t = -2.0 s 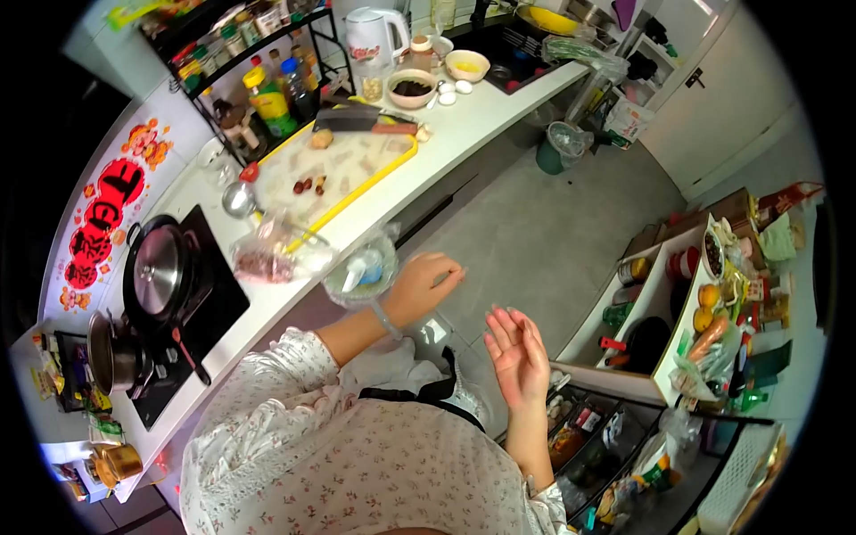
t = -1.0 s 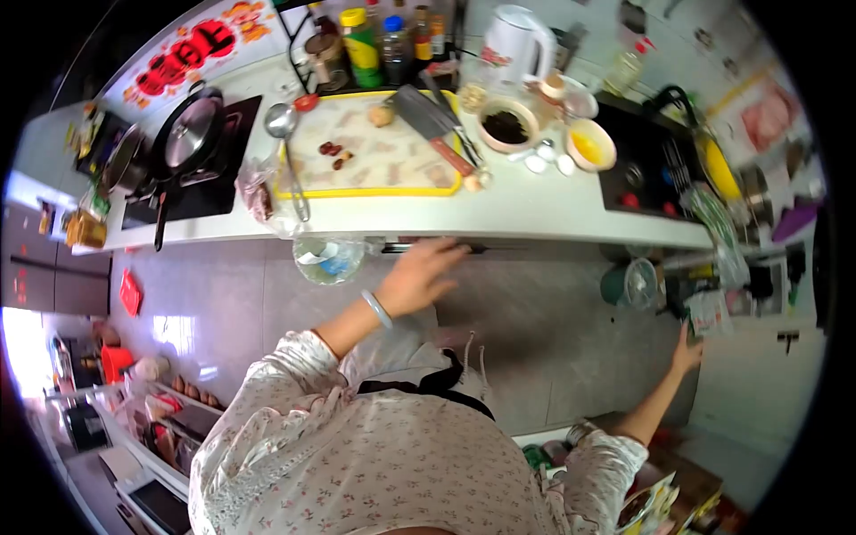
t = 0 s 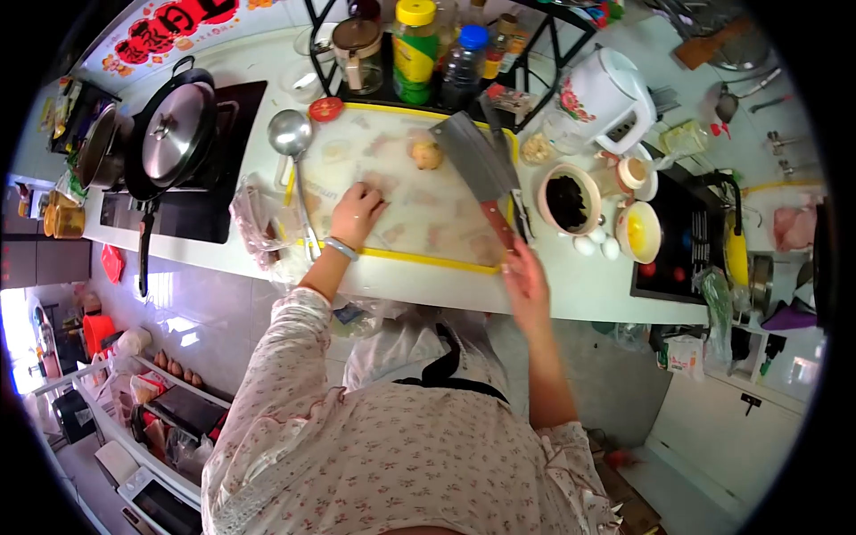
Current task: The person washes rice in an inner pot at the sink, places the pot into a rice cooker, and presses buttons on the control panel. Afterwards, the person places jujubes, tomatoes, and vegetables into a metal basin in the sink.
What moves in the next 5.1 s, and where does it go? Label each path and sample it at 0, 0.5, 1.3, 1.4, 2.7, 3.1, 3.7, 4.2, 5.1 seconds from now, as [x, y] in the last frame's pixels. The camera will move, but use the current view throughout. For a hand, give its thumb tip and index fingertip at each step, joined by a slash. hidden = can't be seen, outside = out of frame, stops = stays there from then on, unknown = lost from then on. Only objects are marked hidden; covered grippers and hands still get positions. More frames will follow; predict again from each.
handful of red jujubes: hidden hidden [617, 314] [633, 310] [672, 339] [667, 353] [685, 300] [636, 139] [639, 142]
left hand: [374, 183]/[367, 178] [551, 296]/[558, 285] [610, 311]/[625, 281] [601, 305]/[617, 275] [647, 294]/[658, 275] [649, 291]/[661, 274] [649, 291]/[655, 270] [605, 332]/[601, 309] [629, 316]/[640, 296]
right hand: [495, 249]/[506, 223] [565, 276]/[539, 275] [636, 291]/[628, 279] [648, 288]/[641, 275] [682, 321]/[682, 313] [682, 328]/[670, 331] [690, 274]/[685, 269] [634, 112]/[631, 115] [679, 332]/[674, 325]

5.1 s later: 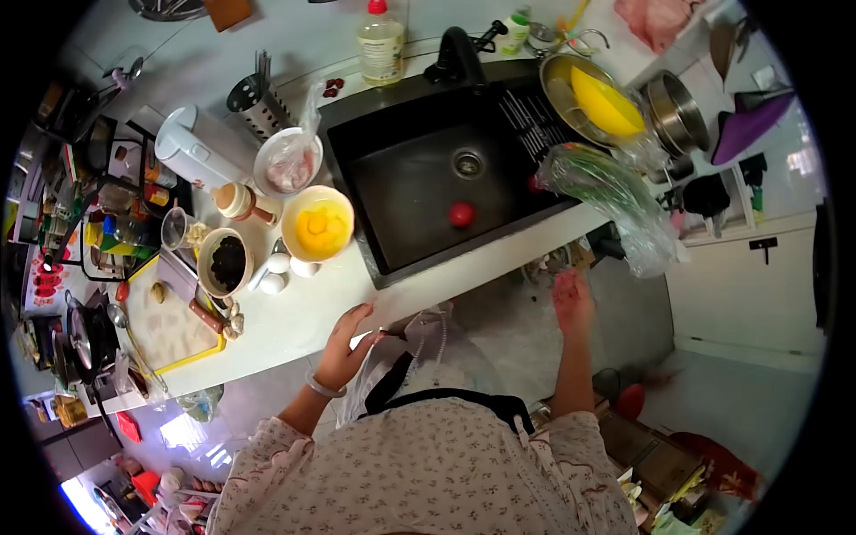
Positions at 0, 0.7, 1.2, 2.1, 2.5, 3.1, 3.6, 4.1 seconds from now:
yellow plastic bowl: [606, 103] [606, 103] [607, 99] [660, 85] [671, 80] [689, 107] stops
empty clear plastic bag: [647, 151] [647, 151] [647, 151] [647, 151] [629, 158] [623, 142] [634, 154] [645, 167]
left hand: [362, 318]/[360, 286] [504, 230]/[503, 204] [498, 220]/[497, 192] [603, 163]/[579, 123] [594, 128]/[588, 118] [569, 153]/[574, 151] [591, 151]/[592, 140] [625, 171]/[605, 152]
right hand: [569, 256]/[559, 249] [657, 193]/[650, 186] [602, 114]/[610, 101] [682, 129]/[681, 124] [692, 125]/[691, 120] [686, 121]/[689, 122] [639, 176]/[655, 138] [625, 168]/[625, 155]

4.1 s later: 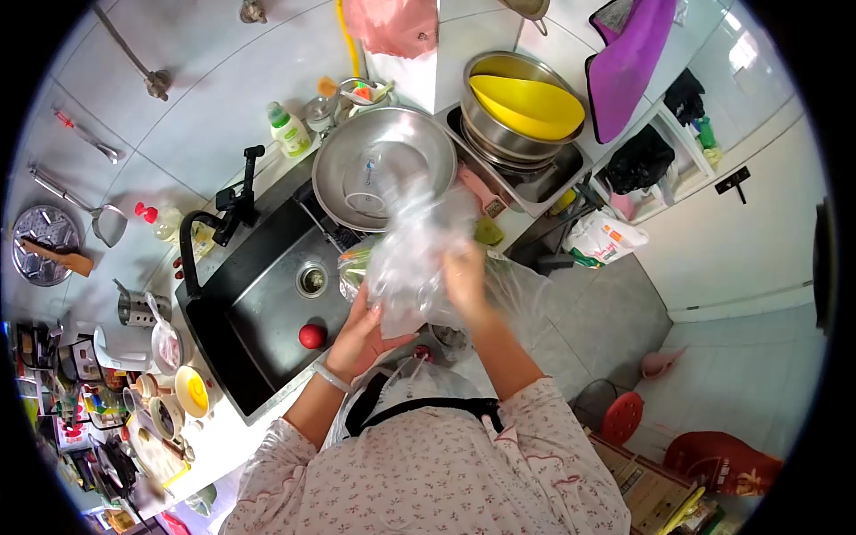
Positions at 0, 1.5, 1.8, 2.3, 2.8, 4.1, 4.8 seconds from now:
empty clear plastic bag: [412, 251] [544, 166] stops
clear plastic cup: [369, 183] [369, 183] [369, 183] [425, 90] [393, 45] hidden hidden
wide metal basin: [384, 169] [384, 169] [384, 169] [384, 169] [384, 169] [306, 242] [263, 305]
left hand: [367, 283]/[361, 253] [314, 339]/[288, 311] [310, 344]/[285, 320] [276, 369]/[257, 355] [278, 393]/[257, 382] [272, 362]/[254, 343] [257, 333]/[268, 329]
right hand: [427, 240]/[419, 224] [513, 165]/[510, 153] [373, 189]/[367, 180] [414, 101]/[415, 94] [388, 50]/[390, 41] [365, 257]/[366, 253] [273, 319]/[266, 312]

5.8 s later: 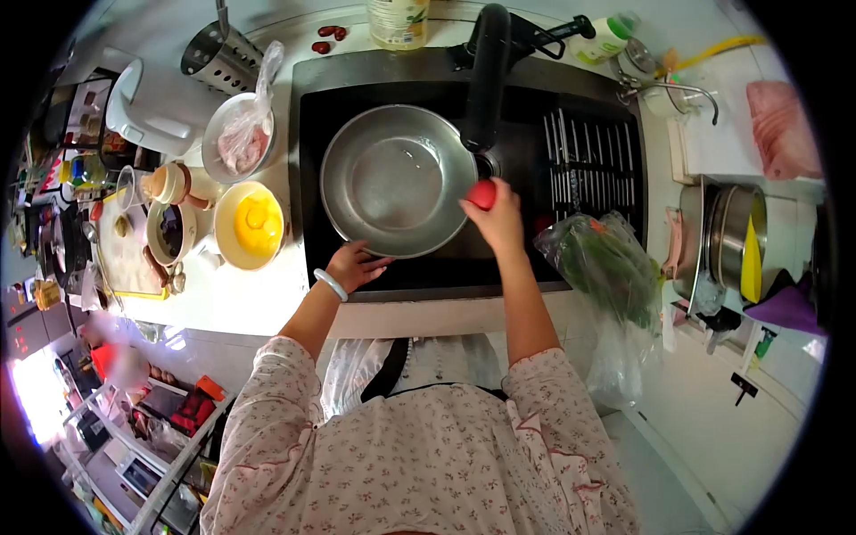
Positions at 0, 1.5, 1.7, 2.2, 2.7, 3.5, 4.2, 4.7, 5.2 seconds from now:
wide metal basin: [399, 181] [395, 192] [393, 201] [416, 219] stops
red tomato: [481, 195] [404, 240] stops
red tomato: [543, 226] [433, 212] [445, 224] stops
plastic bag of vegetables: [602, 272] [602, 272] [602, 272] [602, 272] [605, 303] [635, 305] [609, 267] [612, 269] [627, 296]
long green pepper: hidden hidden hidden hidden hidden hidden [608, 277] [605, 292] [673, 351]
left hand: [355, 216]/[362, 220] [401, 246]/[379, 240] [404, 252]/[389, 248] [546, 323]/[551, 302] [634, 328]/[639, 317] [734, 331]/[727, 333] [695, 308]/[688, 300] [657, 327]/[653, 318] [653, 303]/[650, 296]
right hand: [451, 185]/[481, 157] [426, 196]/[429, 174] [447, 221]/[459, 195] [642, 356]/[631, 343] [663, 337]/[656, 320] [628, 295]/[654, 278] [614, 275]/[634, 262] [627, 287]/[636, 274] [723, 362]/[729, 361]

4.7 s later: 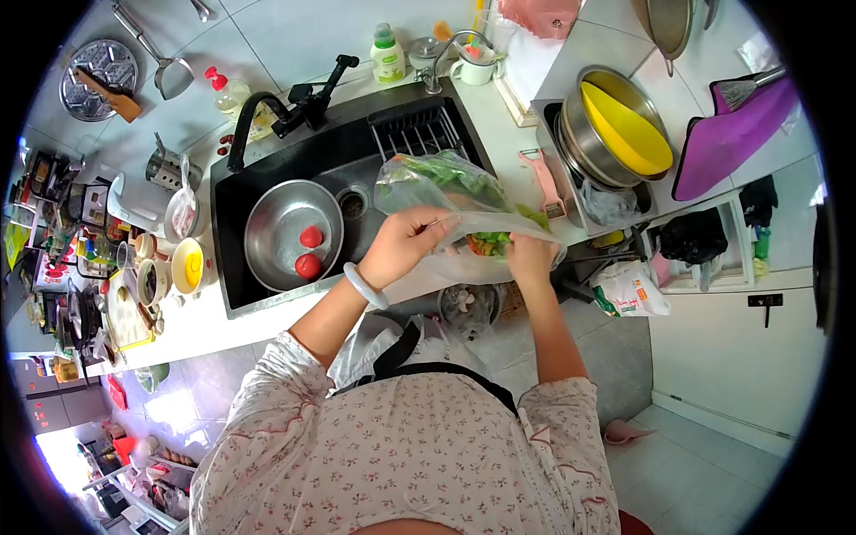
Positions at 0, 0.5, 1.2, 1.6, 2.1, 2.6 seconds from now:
long green pepper: [490, 242] [498, 222] [288, 193] [293, 238] stops
left hand: [440, 202]/[448, 202] [420, 184]/[433, 185] [411, 214]/[426, 217] [421, 214]/[441, 203] unknown
right hand: [503, 223]/[506, 207] [540, 172]/[545, 163] [240, 124]/[247, 115] [447, 172]/[432, 167] [491, 243]/[497, 238] [490, 216]/[491, 215]

